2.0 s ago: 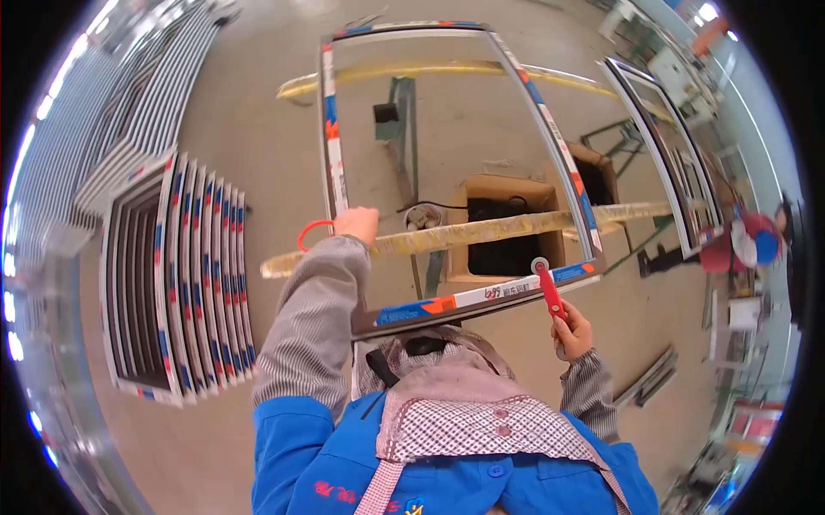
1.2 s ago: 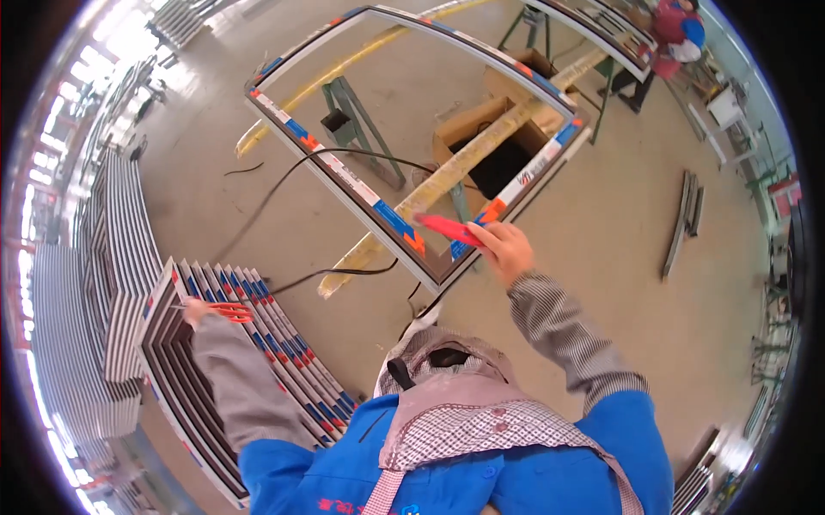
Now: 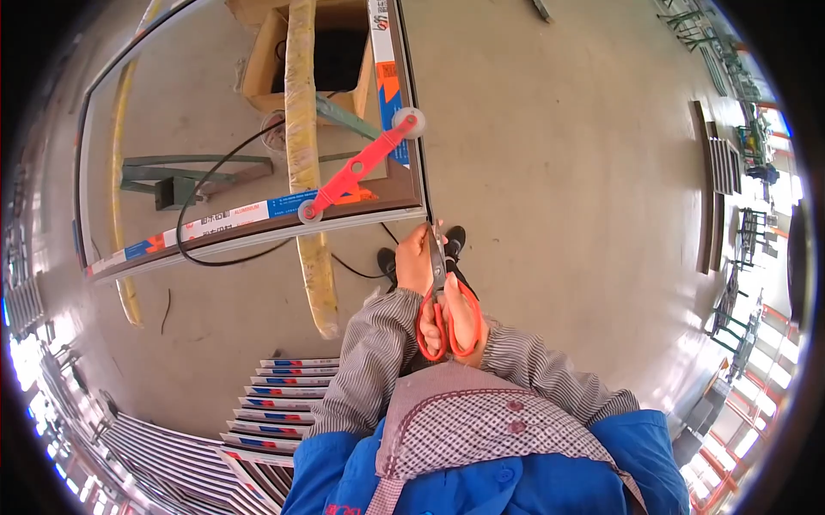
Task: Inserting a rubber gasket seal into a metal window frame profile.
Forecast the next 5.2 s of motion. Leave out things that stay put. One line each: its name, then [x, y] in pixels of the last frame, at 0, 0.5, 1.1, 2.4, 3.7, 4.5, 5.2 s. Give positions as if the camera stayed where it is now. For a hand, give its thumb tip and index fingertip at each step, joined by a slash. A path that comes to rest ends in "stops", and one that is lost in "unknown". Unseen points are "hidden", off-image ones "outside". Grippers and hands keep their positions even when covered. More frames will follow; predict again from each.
orange-handled scissors: [443, 296] [432, 296] [478, 286] [488, 255] [462, 260] [441, 269] [375, 247]
left hand: [432, 233]/[439, 224] [434, 239]/[437, 225] [429, 232]/[431, 222] [440, 223]/[435, 212] [418, 224]/[422, 217] [425, 228]/[428, 230] [391, 223]/[382, 222]
right hand: [455, 277]/[430, 319] [447, 265]/[419, 306] [472, 292]/[484, 321] [477, 260]/[500, 276] [419, 193]/[428, 202] [428, 201]/[435, 212] [413, 220]/[423, 223]

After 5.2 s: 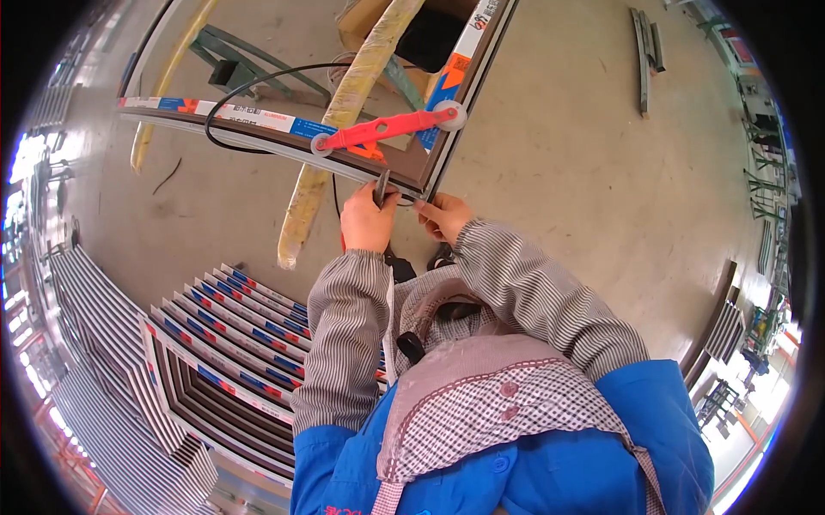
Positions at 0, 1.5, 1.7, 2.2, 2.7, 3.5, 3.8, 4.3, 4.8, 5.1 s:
red spline roller tool: [385, 129] [385, 129] [385, 129] [390, 156] [405, 187] [308, 156] [231, 131] [91, 98] [206, 132] [206, 131]
orange-handled scissors: [369, 209] [425, 245] [425, 253] [313, 310] [234, 180] [242, 165] [231, 201] [151, 303] [107, 193] [123, 158]
black rubber gasket strip: [226, 144] [231, 143] [243, 143] [346, 253] [202, 151] [254, 114] [250, 163] [168, 252] [137, 151] [151, 130]
left hand: [395, 197]/[388, 191] [414, 196]/[413, 207] [398, 197]/[405, 201] [279, 300]/[289, 292] [185, 161]/[189, 154] [210, 130]/[212, 123] [193, 195]/[195, 189] [127, 286]/[130, 278] [87, 173]/[91, 166] [105, 137]/[109, 131]
right hand: [416, 207]/[424, 214] [431, 192]/[432, 209] [440, 196]/[443, 191] [457, 165]/[412, 139] [449, 192]/[407, 183] [326, 154]/[300, 149] [247, 128]/[235, 124] [98, 101]/[97, 92] [234, 122]/[221, 120] [233, 128]/[204, 130]

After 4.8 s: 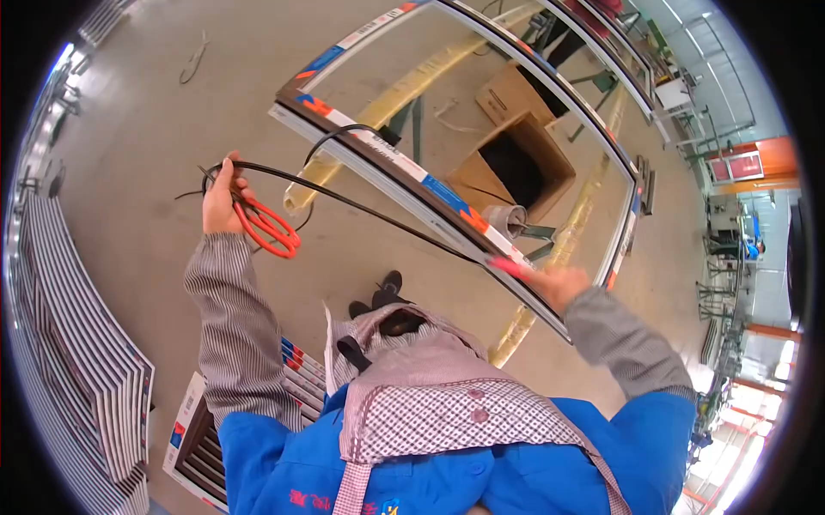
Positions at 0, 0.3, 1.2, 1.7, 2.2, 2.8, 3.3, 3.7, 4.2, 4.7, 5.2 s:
red spline roller tool: [518, 272] [499, 265] [300, 75] [388, 173] [359, 152] [303, 121] [522, 291] [555, 397] [493, 390] [514, 368] [420, 178]
orange-handled scissors: [255, 219] [275, 177] [243, 163] [256, 144] [252, 137] [264, 144] [229, 205] [354, 245] [351, 229] [361, 252] [192, 203]
black rubber gasket strip: [297, 180] [306, 160] [274, 144] [289, 130] [296, 123] [300, 130] [329, 169] stops
left hand: [225, 163]/[233, 157] [257, 127]/[264, 122] [233, 120]/[240, 117] [253, 101]/[259, 100] [258, 99]/[266, 96] [266, 103]/[266, 110] [242, 159]/[250, 163] [370, 191]/[370, 199] [371, 184]/[368, 194] [380, 213]/[378, 215] [224, 150]/[229, 157]
right hand: [544, 280]/[521, 264] [520, 273]/[485, 253] [313, 78]/[305, 66] [406, 171]/[379, 163] [367, 146]/[337, 141] [318, 121]/[302, 116] [536, 303]/[521, 284] [553, 409]/[552, 411] [480, 396]/[480, 401] [494, 372]/[499, 372] [410, 172]/[399, 175]

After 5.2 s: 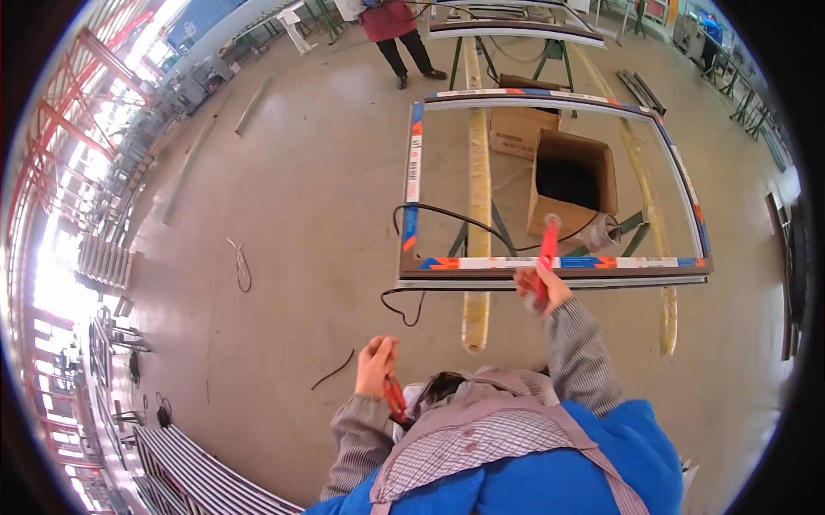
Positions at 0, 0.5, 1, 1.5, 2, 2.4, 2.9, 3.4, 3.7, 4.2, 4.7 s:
red spline roller tool: [545, 260] [493, 224] [325, 233] [429, 247] stops
orange-handled scissors: [392, 394] [312, 338] [323, 220] [317, 143] [325, 200] [364, 279] [347, 289] [341, 295] [350, 295] stops
black rubber gasket strip: [406, 291] [451, 220] [386, 203] [345, 142] [362, 201] [400, 264] [408, 276] stops
left hand: [391, 340]/[398, 343] [320, 298]/[328, 299] [356, 184]/[369, 196] [324, 112]/[326, 116] [344, 177]/[347, 182] [388, 291]/[398, 294] [388, 298]/[386, 301] [390, 284]/[393, 296] [391, 300]/[398, 303] stops
right hand: [540, 262]/[532, 270] [487, 217]/[477, 219] [328, 240]/[331, 231] [411, 253]/[424, 251] [424, 263]/[434, 255] [405, 315]/[411, 319] [414, 298]/[410, 298] [339, 291]/[345, 294] [356, 296]/[339, 285] [365, 297]/[345, 275] [361, 292]/[339, 281]

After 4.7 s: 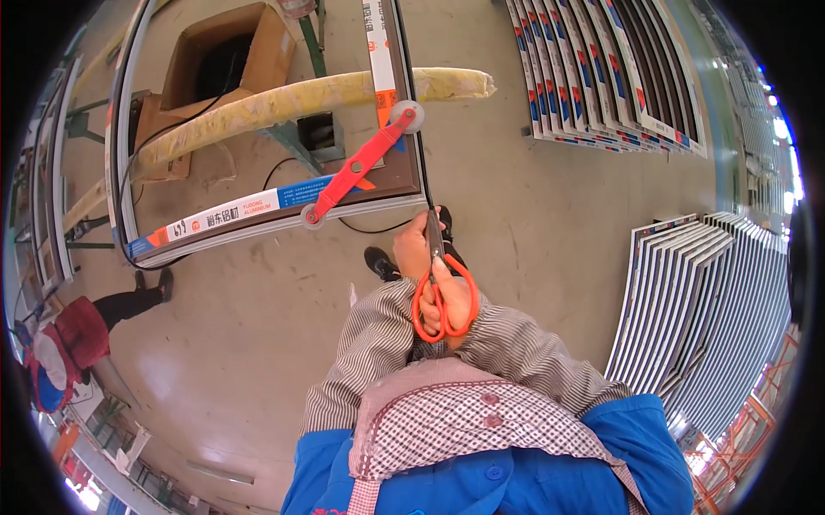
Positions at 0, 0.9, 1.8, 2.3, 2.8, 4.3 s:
orange-handled scissors: [441, 276] [488, 241] [479, 231] [455, 248] [466, 241] [374, 246]
black rubber gasket strip: [371, 232] [380, 232] [379, 237] [377, 239] [382, 240] [343, 229]
left hand: [431, 219]/[434, 210] [439, 213]/[436, 200] [421, 223]/[420, 211] [409, 217]/[410, 207] [425, 188]/[423, 192] [383, 209]/[370, 210]
right hand: [444, 259]/[434, 301] [483, 241]/[501, 271] [484, 245]/[498, 229] [421, 183]/[431, 190] [420, 168]/[431, 177] [408, 196]/[419, 195]

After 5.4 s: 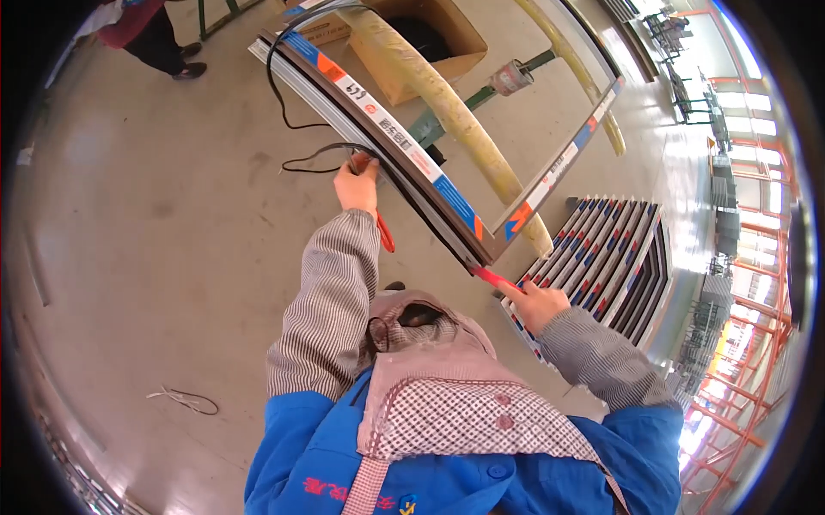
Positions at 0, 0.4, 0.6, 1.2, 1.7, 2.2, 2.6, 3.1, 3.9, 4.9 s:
red spline roller tool: [501, 283] [439, 206] [374, 137] [293, 47] [302, 61] [527, 330] [500, 363] [524, 328] [417, 323] [285, 127]
orange-handled scissors: [382, 225] [353, 187] [291, 123] [261, 66] [265, 101] [329, 207] [326, 213] [287, 190] hidden outside
black rubber gasket strip: [348, 145] [314, 115] [273, 53] [267, 40] [258, 48] [270, 101] [312, 118] [306, 88] [278, 51] outside
metal window frame with printed tape: [464, 90] [464, 90] [464, 90] [464, 90] [464, 90] [464, 90] [464, 94] [470, 67] [479, 70] [437, 1]
left hand: [377, 160]/[372, 158] [334, 122]/[334, 120] [280, 64]/[282, 68] [261, 30]/[270, 34] [247, 50]/[254, 60] [344, 133]/[340, 149] [338, 137]/[331, 154] [285, 109]/[283, 124] [266, 52]/[266, 59] outside
right hand: [516, 299]/[493, 270] [466, 226]/[438, 201] [391, 141]/[362, 121] [290, 39]/[283, 38] [295, 57]/[290, 51] [540, 342]/[527, 323] [510, 377]/[512, 365] [519, 349]/[531, 338] [390, 320]/[409, 327] [245, 115]/[268, 114]

